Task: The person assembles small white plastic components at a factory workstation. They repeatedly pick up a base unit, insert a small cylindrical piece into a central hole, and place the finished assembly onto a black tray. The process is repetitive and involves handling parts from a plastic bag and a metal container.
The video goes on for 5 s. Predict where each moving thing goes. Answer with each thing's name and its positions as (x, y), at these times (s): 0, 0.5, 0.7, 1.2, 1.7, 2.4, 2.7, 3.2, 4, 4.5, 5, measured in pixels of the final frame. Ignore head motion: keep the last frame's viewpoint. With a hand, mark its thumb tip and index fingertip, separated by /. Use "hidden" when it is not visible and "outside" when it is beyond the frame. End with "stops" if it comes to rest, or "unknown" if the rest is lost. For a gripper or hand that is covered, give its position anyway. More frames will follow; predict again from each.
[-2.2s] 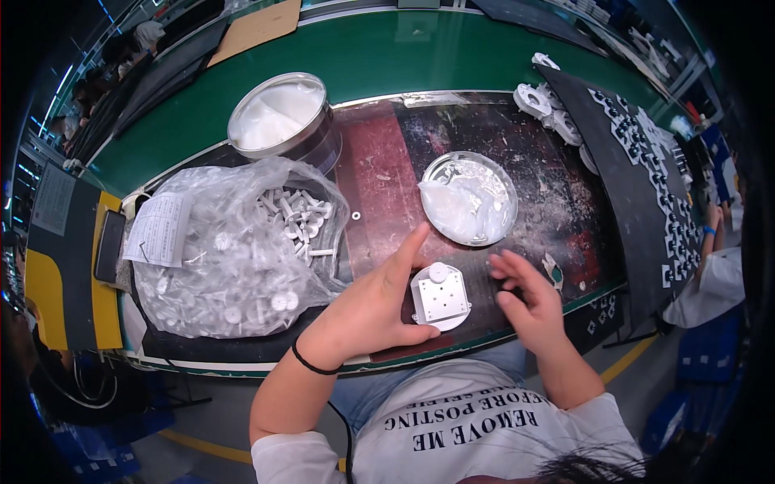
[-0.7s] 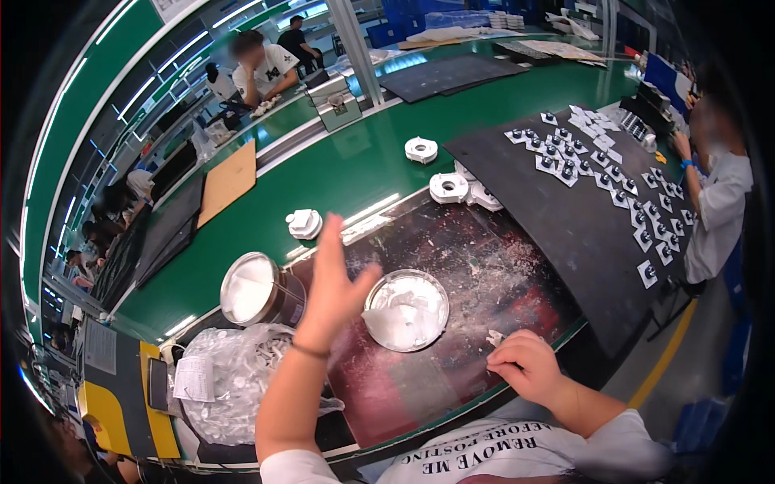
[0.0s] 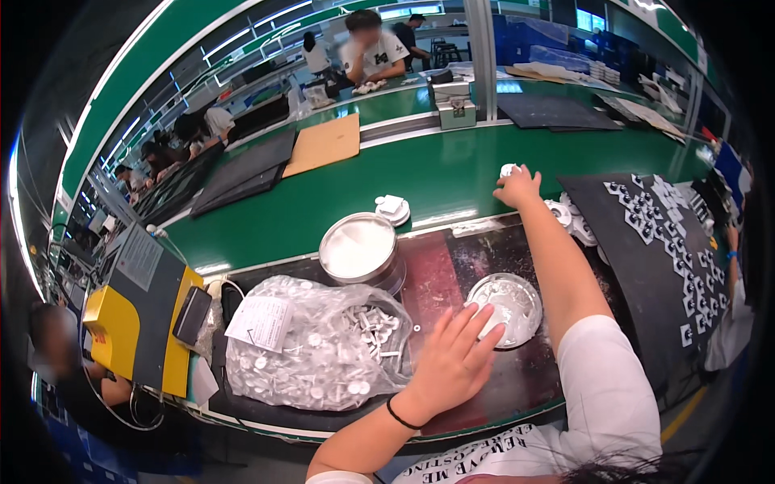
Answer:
white round plastic base: (510, 173) (489, 180) (490, 263) (503, 381) (500, 378) (499, 379) (506, 379) (501, 391) (495, 378) (499, 376) (502, 377)
square plate with black lens: (687, 334) (687, 334) (687, 334) (687, 334) (687, 334) (686, 329) (578, 371) (513, 376) (495, 380) (499, 379) (502, 378)
left hand: (491, 359)/(502, 327) (496, 354)/(498, 313) (493, 352)/(456, 298) (496, 406)/(509, 338) (490, 408)/(495, 341) (488, 410)/(496, 340) (498, 404)/(502, 363) (495, 381)/(495, 377) (495, 406)/(501, 325) (497, 401)/(506, 327) (499, 401)/(505, 345)
right hand: (499, 197)/(501, 187) (490, 181)/(489, 172) (507, 269)/(502, 248) (528, 400)/(520, 373) (636, 353)/(635, 340) (679, 342)/(699, 318) (581, 387)/(596, 349) (537, 391)/(521, 341) (506, 401)/(496, 375) (507, 400)/(500, 375) (511, 398)/(505, 374)

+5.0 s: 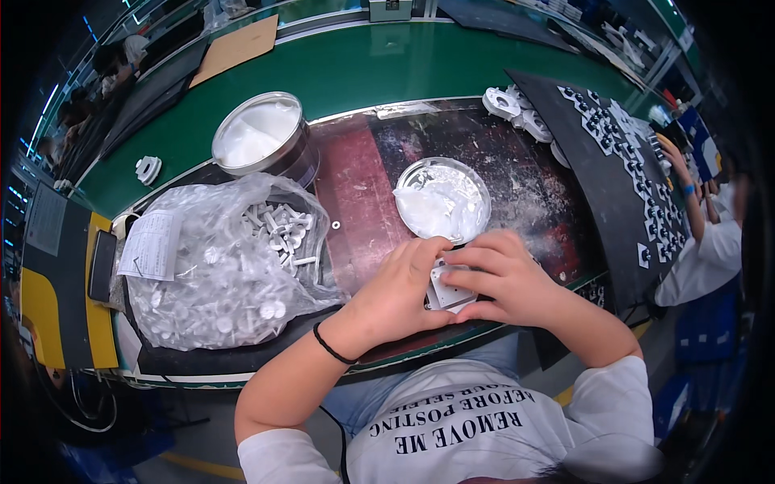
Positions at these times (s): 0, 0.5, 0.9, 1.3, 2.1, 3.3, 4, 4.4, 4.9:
white flat-headed plastic pin: hidden hidden hidden hidden (299, 223) (446, 270) (455, 307) (491, 211) (485, 204)
left hand: (448, 315)/(449, 244) (448, 317)/(449, 243) (446, 317)/(449, 240) (446, 317)/(449, 238) (300, 233)/(298, 212) (428, 277)/(434, 265) (444, 311)/(459, 283) (433, 278)/(438, 258) (421, 266)/(429, 255)
right hand: (464, 311)/(453, 281) (480, 313)/(466, 289) (476, 322)/(465, 291) (494, 309)/(466, 292) (530, 306)/(505, 292) (456, 281)/(447, 280) (469, 314)/(457, 299) (502, 223)/(503, 212) (500, 215)/(493, 206)

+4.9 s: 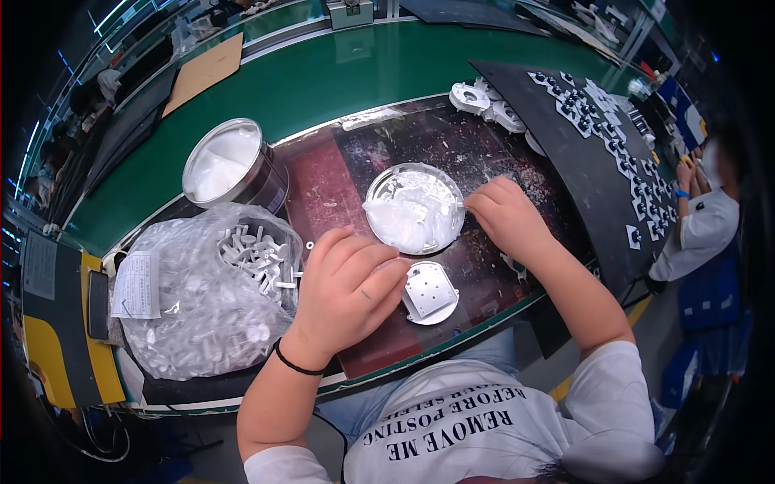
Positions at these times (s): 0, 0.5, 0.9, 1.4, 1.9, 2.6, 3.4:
white round plastic base: (429, 293) (429, 293) (429, 293) (423, 294) (424, 297) (423, 300) (394, 224)
square plate with black lens: (430, 292) (430, 292) (430, 292) (430, 292) (430, 292) (430, 292) (392, 219)
white flat-headed plastic pin: (460, 204) (460, 208) (480, 214) (441, 259) (434, 257) (434, 261) hidden
left hand: (396, 279)/(401, 267) (397, 279)/(401, 268) (401, 283)/(404, 266) (422, 333)/(415, 230) (421, 323)/(428, 230) (419, 324)/(427, 231) (399, 259)/(357, 149)
right hand: (478, 213)/(469, 205) (478, 214)/(470, 205) (488, 221)/(479, 216) (437, 273)/(430, 257) (433, 271)/(427, 259) (434, 274)/(427, 261) (511, 270)/(505, 247)

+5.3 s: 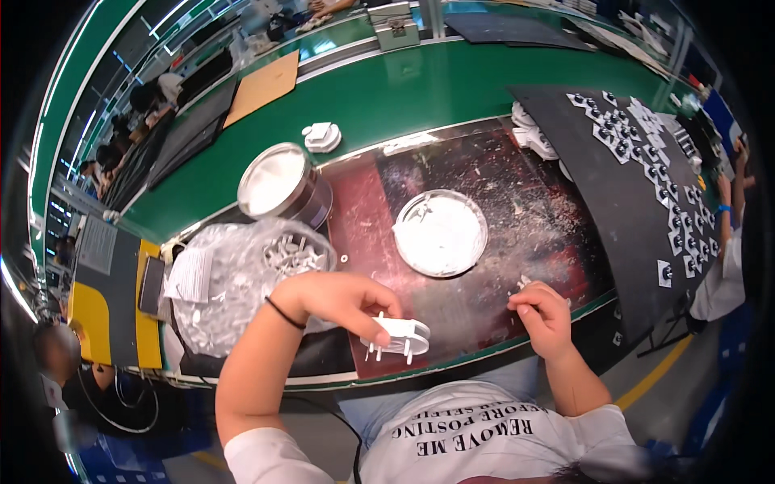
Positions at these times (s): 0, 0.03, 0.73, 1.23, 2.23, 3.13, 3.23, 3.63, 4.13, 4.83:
white round plastic base: (397, 336) (395, 337) (395, 307) (423, 327) (421, 304) (424, 321) stops
square plate with black lens: (665, 273) (665, 273) (665, 273) (665, 273) (471, 315) (447, 332) (443, 331) (430, 325) stops
left hand: (382, 346)/(396, 332) (385, 344)/(394, 333) (413, 317)/(386, 271) (407, 358)/(419, 299) (450, 329)/(461, 324) (427, 359)/(424, 286) (428, 352)/(420, 280) (435, 350)/(416, 262) stops
right hand: (518, 310)/(511, 305) (518, 308)/(511, 303) (525, 304)/(518, 297) (599, 341)/(600, 334) (477, 344)/(503, 278) (450, 349)/(433, 317) (446, 349)/(427, 319) (437, 345)/(421, 317) stops

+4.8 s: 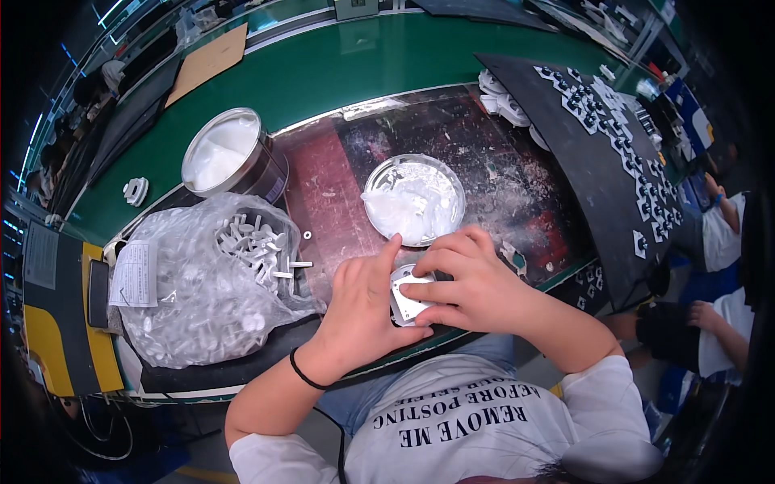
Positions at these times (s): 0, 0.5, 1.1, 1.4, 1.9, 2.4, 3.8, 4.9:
right hand: (424, 323)/(409, 294) (422, 320)/(411, 278) (418, 324)/(417, 279) (420, 322)/(418, 272) (421, 322)/(418, 258) (425, 322)/(418, 263) (428, 320)/(424, 304) (450, 317)/(439, 291)

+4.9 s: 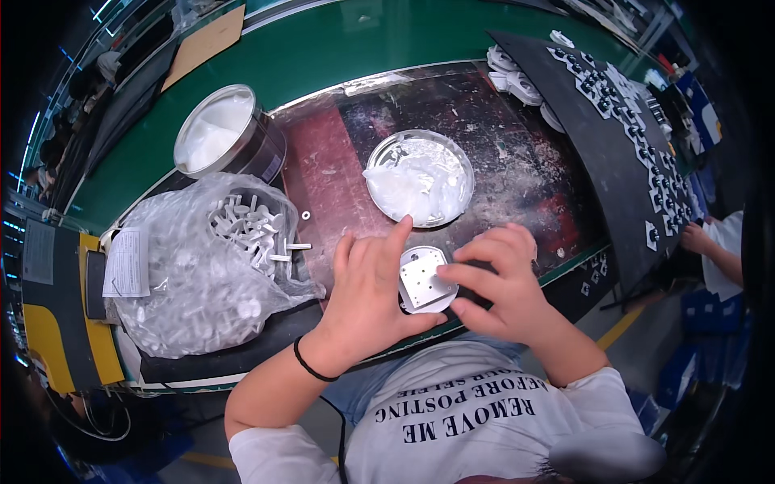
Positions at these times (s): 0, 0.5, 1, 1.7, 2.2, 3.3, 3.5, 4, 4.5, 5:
white flat-headed plastic pin: hidden hidden (265, 213) (425, 302) (470, 192) (469, 187) (470, 189) (470, 183) (471, 184) (483, 220)
left hand: (432, 316)/(406, 214) (331, 250)/(317, 228) (265, 216)/(261, 207) (407, 318)/(405, 303) (405, 295)/(402, 237) (390, 287)/(406, 234) stops
right hand: (457, 304)/(446, 276) (483, 281)/(482, 240) (490, 271)/(492, 239) (449, 282)/(438, 263) (480, 211)/(480, 194) (483, 193)/(482, 185) (482, 195)/(481, 187) (484, 188)/(485, 182) (486, 189)/(485, 182) (475, 234)/(464, 220)

